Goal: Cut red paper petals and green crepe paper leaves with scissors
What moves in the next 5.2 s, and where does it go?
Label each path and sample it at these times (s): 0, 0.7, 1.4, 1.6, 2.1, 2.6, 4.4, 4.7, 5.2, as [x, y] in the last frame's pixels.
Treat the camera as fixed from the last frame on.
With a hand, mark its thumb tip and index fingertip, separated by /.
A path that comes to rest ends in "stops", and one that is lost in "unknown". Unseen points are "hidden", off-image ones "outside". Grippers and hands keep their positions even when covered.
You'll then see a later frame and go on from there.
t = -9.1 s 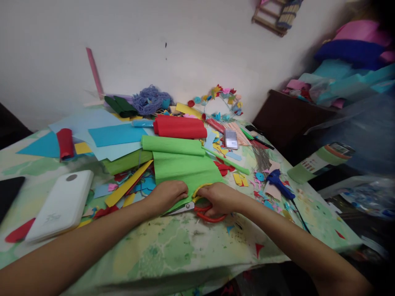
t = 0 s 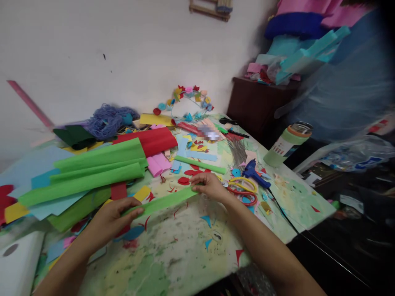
large folded green crepe paper sheet: [93, 173] [93, 173] [93, 173] [93, 173] [93, 173] [93, 166] [68, 166] [69, 162] [62, 180]
green crepe paper strip: [168, 201] [189, 163] [136, 206] [137, 201] [131, 202] [143, 211] hidden hidden [169, 205]
pink paper flower: hidden hidden hidden hidden hidden hidden [150, 119] [144, 106] [117, 142]
left hand: [143, 208]/[141, 213] [164, 228]/[165, 208] [173, 200]/[169, 202] [172, 199]/[169, 200] [176, 207]/[180, 202] [119, 178]/[120, 157] [96, 171]/[98, 162] [98, 172]/[100, 163] [129, 159]/[136, 153]
right hand: [191, 187]/[189, 181] [201, 172]/[200, 167] [177, 200]/[176, 199] [177, 202]/[179, 203] [182, 205]/[182, 202] [192, 200]/[187, 198] unknown

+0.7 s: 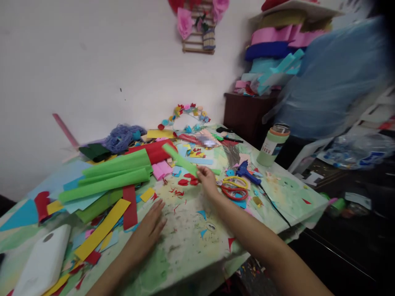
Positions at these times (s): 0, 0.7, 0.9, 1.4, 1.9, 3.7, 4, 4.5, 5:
large folded green crepe paper sheet: [111, 175] [111, 175] [111, 175] [111, 175] [110, 171] [90, 170] [91, 167] [89, 181] [89, 181]
green crepe paper strip: [181, 160] [142, 192] [142, 189] [138, 190] [147, 200] hidden hidden [167, 195] [167, 195]
pink paper flower: hidden hidden hidden hidden hidden [154, 133] [149, 123] [129, 147] [159, 166]
left hand: [165, 217]/[166, 204] [172, 194]/[169, 198] [171, 193]/[170, 197] [175, 202]/[179, 199] [129, 181]/[130, 165] [111, 176]/[113, 170] [112, 177]/[114, 171] [137, 159]/[142, 156] [163, 168]/[166, 169]
right hand: [196, 171]/[195, 168] [176, 197]/[175, 196] [176, 198]/[177, 199] [180, 201]/[180, 198] [190, 197]/[185, 195] unknown

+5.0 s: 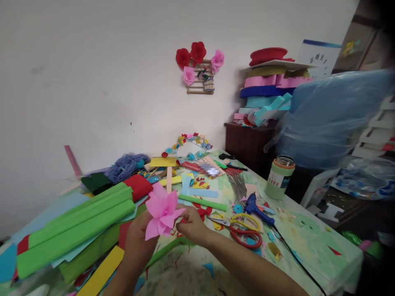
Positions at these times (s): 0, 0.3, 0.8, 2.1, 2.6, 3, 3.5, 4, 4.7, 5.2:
scissors with red and yellow handles: [232, 225] [232, 225] [232, 225] [232, 225] [232, 225] [232, 225] [232, 225] [232, 225] [228, 218] [189, 228]
green crepe paper strip: [168, 248] [168, 248] [168, 248] [168, 248] [168, 248] [168, 248] [164, 246] [180, 223] [165, 263] [158, 275]
pink paper flower: [163, 211] [169, 210] [179, 205] [168, 197] [169, 197] [169, 183] [163, 189] stops
left hand: [167, 216]/[170, 215] [173, 212]/[175, 210] [178, 213]/[170, 204] [175, 210]/[174, 210] [164, 202]/[165, 202] [167, 183]/[165, 181] [175, 208]/[173, 206] [179, 228]/[179, 231] [174, 245]/[171, 240] [174, 243]/[169, 243]
right hand: [171, 222]/[172, 228] [189, 208]/[187, 184] [171, 214]/[178, 213] [173, 239]/[176, 195] [191, 214]/[188, 190] [186, 247]/[183, 231] [191, 241]/[191, 240] [206, 232]/[204, 226] [236, 228]/[228, 213] [190, 241]/[189, 222]

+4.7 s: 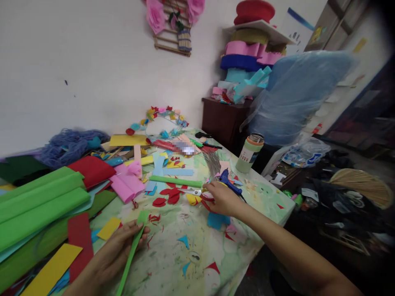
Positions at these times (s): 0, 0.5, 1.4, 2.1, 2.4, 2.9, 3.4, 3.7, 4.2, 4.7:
scissors with red and yellow handles: [202, 193] [157, 209] [167, 212] [171, 208] stops
green crepe paper strip: [132, 251] [112, 263] [115, 258] [112, 268] [153, 189] [87, 226] [122, 210] [115, 213] [120, 214] [125, 208]
left hand: [144, 228]/[141, 224] [145, 226]/[139, 227] [142, 224]/[137, 226] [162, 256]/[160, 255] [141, 231]/[139, 231] [145, 227]/[149, 223] [148, 227]/[148, 225] [152, 233]/[155, 232] [149, 230]/[154, 232] [154, 233]/[158, 230]
right hand: [210, 201]/[202, 189] [163, 221]/[162, 203] [174, 217]/[168, 205] [160, 230]/[172, 232] [192, 179]/[195, 184] [147, 242]/[148, 242] [158, 247]/[145, 235] [154, 237]/[145, 238] [154, 238]/[151, 241] [156, 231]/[159, 235]

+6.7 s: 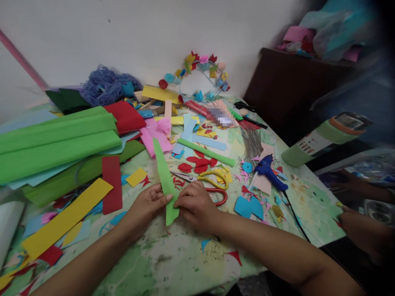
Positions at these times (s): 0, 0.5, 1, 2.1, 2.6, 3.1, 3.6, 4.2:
green crepe paper strip: [165, 179] [163, 169] [164, 170] [161, 165] [173, 175] [175, 166] [173, 168] [169, 166]
left hand: [176, 196]/[178, 189] [180, 204]/[179, 196] [178, 201]/[179, 195] [180, 201]/[180, 195] [181, 201]/[181, 192] [184, 205]/[183, 193] [184, 205]/[179, 201] [180, 201]/[178, 201]
right hand: [177, 207]/[173, 209] [174, 205]/[179, 205] [176, 203]/[183, 204] [177, 200]/[184, 200] [178, 199]/[182, 197] [180, 197]/[187, 202] [174, 206]/[187, 208] [175, 205]/[186, 208]

